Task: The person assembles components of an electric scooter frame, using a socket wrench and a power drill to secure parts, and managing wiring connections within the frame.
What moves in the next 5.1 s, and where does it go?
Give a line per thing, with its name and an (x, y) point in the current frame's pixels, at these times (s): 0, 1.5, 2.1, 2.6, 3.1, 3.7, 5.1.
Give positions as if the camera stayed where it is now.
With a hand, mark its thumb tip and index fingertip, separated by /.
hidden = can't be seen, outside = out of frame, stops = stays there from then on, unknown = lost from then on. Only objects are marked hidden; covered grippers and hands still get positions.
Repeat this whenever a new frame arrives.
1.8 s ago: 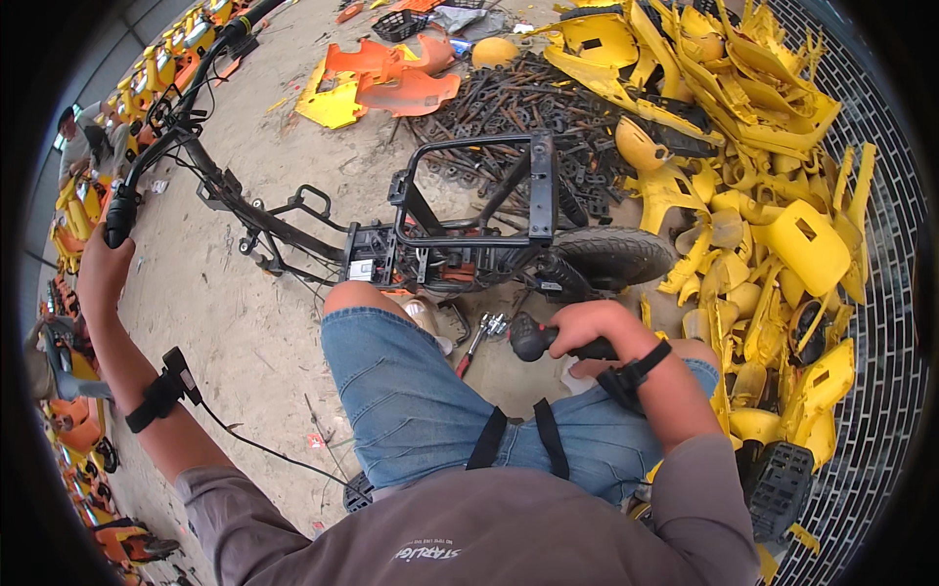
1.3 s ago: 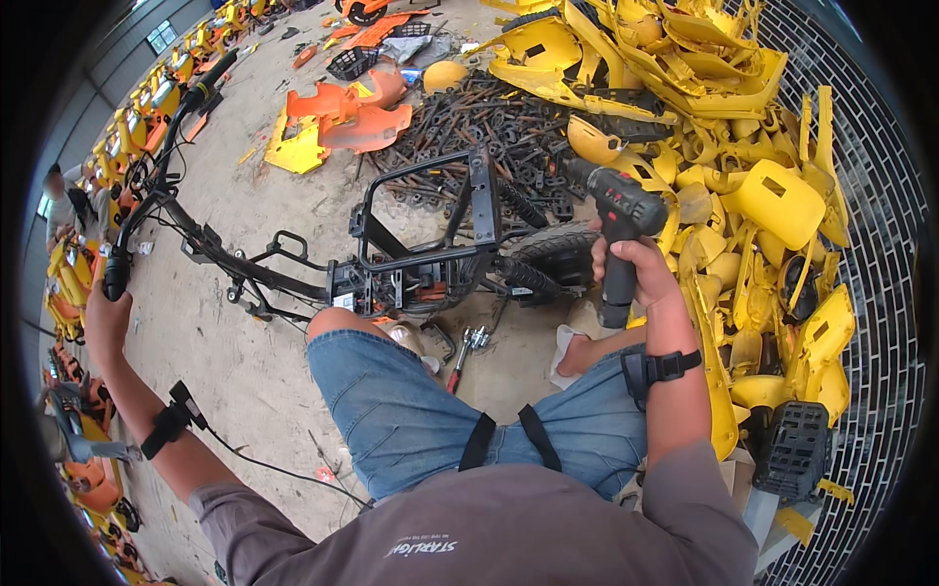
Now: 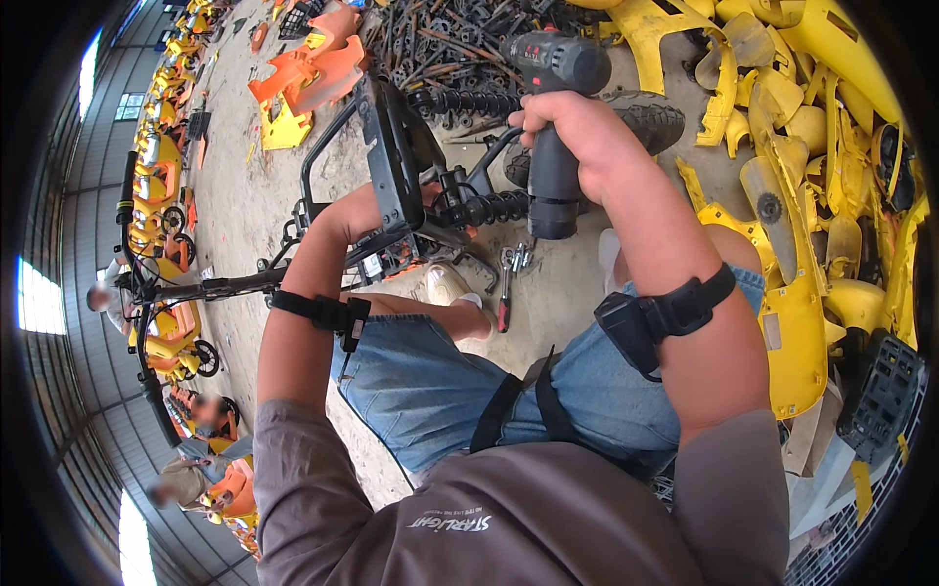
black cordless power drill: (555, 110) (556, 113) (570, 110) (579, 107) (578, 109) (596, 122) (576, 130)
black cable with blue connector: hidden hidden (364, 187) (228, 235) (367, 385) (398, 266) (386, 274)
left hand: (423, 210)/(434, 202) (424, 206)/(433, 197) (341, 191)/(362, 196) (223, 219)/(233, 218) (379, 334)/(374, 314) (440, 282)/(425, 271) (467, 241)/(450, 218)
right hand: (526, 121)/(520, 112) (540, 124)/(532, 112) (549, 104)/(539, 99) (551, 92)/(545, 90) (558, 96)/(548, 96) (573, 111)/(569, 107) (555, 125)/(545, 127)

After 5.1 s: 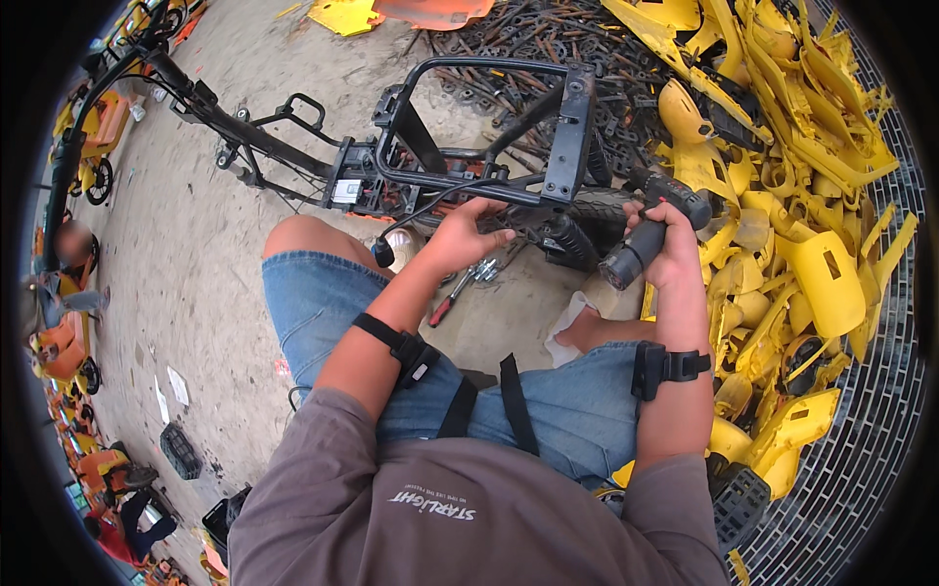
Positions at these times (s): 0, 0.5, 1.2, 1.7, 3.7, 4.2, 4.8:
black cordless power drill: (657, 223) (656, 225) (654, 228) (656, 231) (619, 224) (592, 235) (617, 190)
left hand: (512, 237)/(503, 208) (513, 236)/(503, 209) (495, 224)/(505, 202) (493, 220)/(498, 202) (542, 188)/(549, 186) (545, 196)/(540, 185) (297, 308)/(311, 293)

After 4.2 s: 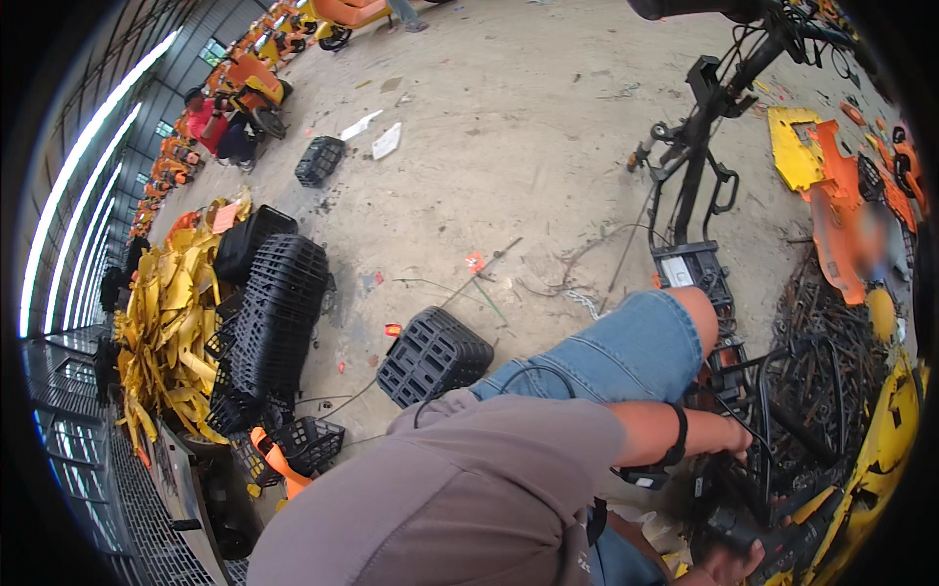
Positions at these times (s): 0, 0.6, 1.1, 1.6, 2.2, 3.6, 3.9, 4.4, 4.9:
black cordless power drill: (731, 530) (766, 532) (771, 529) (772, 532) (775, 533) (776, 536) (781, 533) stops
left hand: (738, 465)/(742, 453) (632, 350)/(647, 355) (305, 128)/(304, 125) (330, 103)/(331, 106) (713, 459)/(725, 439) (733, 449)/(729, 453) (728, 454)/(731, 455) (727, 463)/(727, 466) (726, 469)/(727, 464)

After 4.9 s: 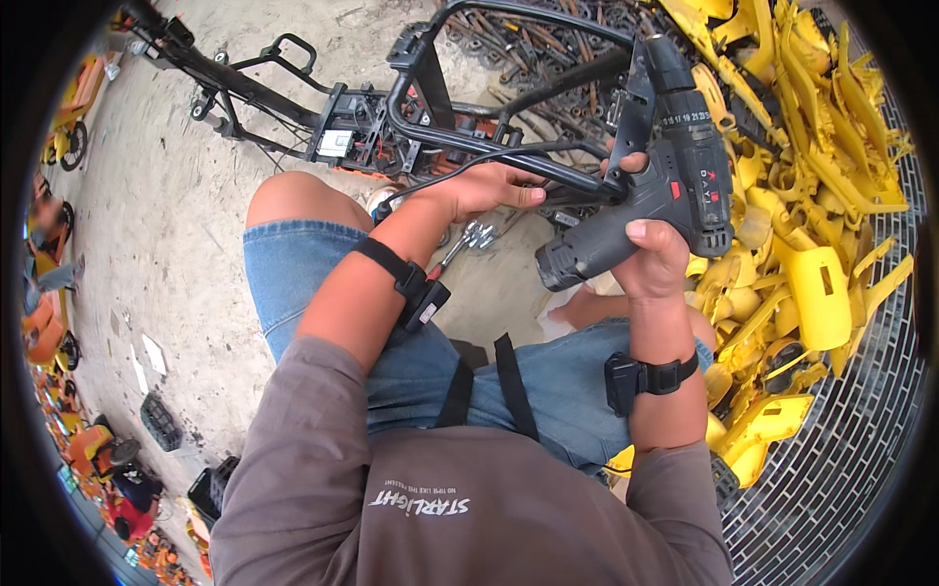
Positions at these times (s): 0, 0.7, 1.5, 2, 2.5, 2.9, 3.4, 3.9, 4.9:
black cordless power drill: (663, 183) (675, 180) (688, 181) (693, 184) (694, 193) (689, 192) (683, 184) (697, 191) (703, 207)
left hand: (543, 198)/(548, 187) (542, 195)/(550, 177) (482, 199)/(489, 171) (485, 201)/(494, 178) (492, 205)/(488, 182) (484, 204)/(495, 181) (469, 184)/(468, 169) (478, 195)/(489, 182) (446, 186)/(451, 189)
right hand: (643, 227)/(629, 153) (643, 222)/(637, 147) (660, 225)/(646, 147) (661, 224)/(647, 147) (663, 225)/(650, 148) (661, 226)/(650, 153) (666, 219)/(650, 148) (678, 228)/(658, 154) (685, 227)/(667, 160)

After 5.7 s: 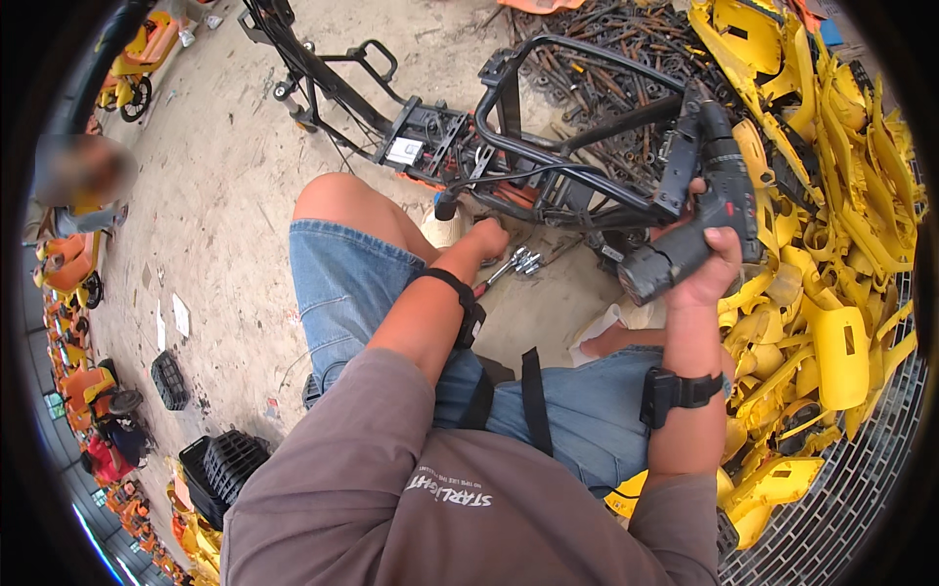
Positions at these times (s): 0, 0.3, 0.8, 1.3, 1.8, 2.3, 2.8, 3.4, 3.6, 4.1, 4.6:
black cordless power drill: (710, 217) (709, 208) (520, 306) (522, 331) (544, 319) stops
thin black wire: hidden hidden (490, 234) (490, 234) (490, 234) (530, 238) (504, 227) (498, 215) (500, 209) (494, 210) (505, 240)
left hand: (501, 247)/(496, 251) (508, 268)/(493, 265) (422, 60)/(415, 58) (422, 80)/(415, 76) (457, 71)/(453, 66) (468, 79)/(462, 73) (454, 113)/(446, 123) (593, 199)/(588, 190) (589, 189)/(580, 183) (583, 188)/(573, 192) (522, 59)/(533, 48)
right hand: (716, 235)/(692, 181) (700, 223)/(688, 173) (547, 325)/(545, 306) (499, 300)/(501, 289) (456, 235)/(450, 235) (525, 235)/(508, 241) (507, 228)/(494, 236) (500, 224)/(494, 234) (503, 216)/(497, 226) (499, 222)/(493, 231) (503, 244)/(501, 246)

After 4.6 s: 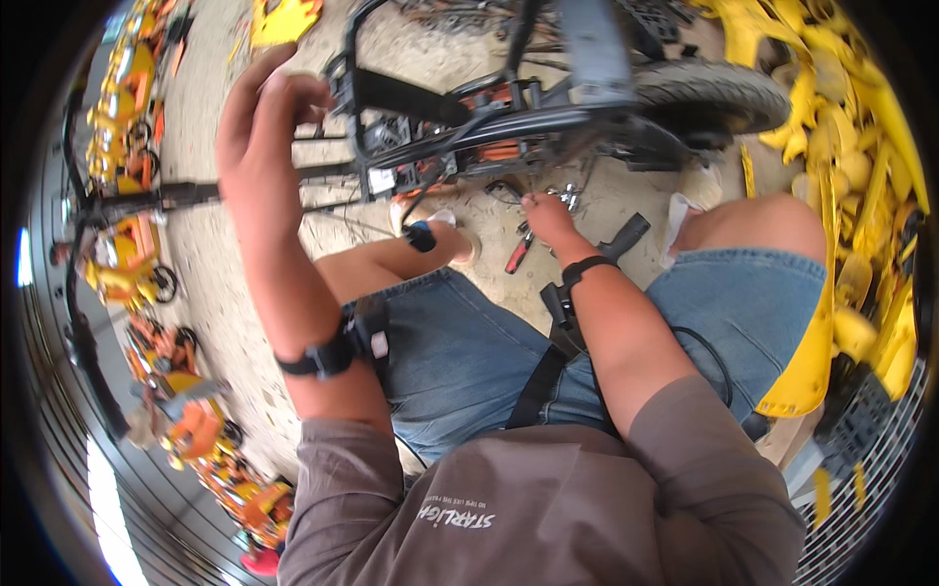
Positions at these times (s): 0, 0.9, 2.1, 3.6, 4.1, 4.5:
thin black wire: (528, 190) (508, 189) (474, 178) (474, 189) (503, 187) hidden
left hand: (304, 95)/(315, 64) (391, 146)/(402, 160) (426, 141)/(423, 151) (425, 138)/(427, 127) (425, 137)/(430, 126) (433, 131)/(432, 118)
right hand: (523, 200)/(525, 201) (506, 191)/(501, 185) (458, 181)/(461, 182) (474, 187)/(471, 191) (468, 200)/(467, 208) (434, 176)/(435, 175)

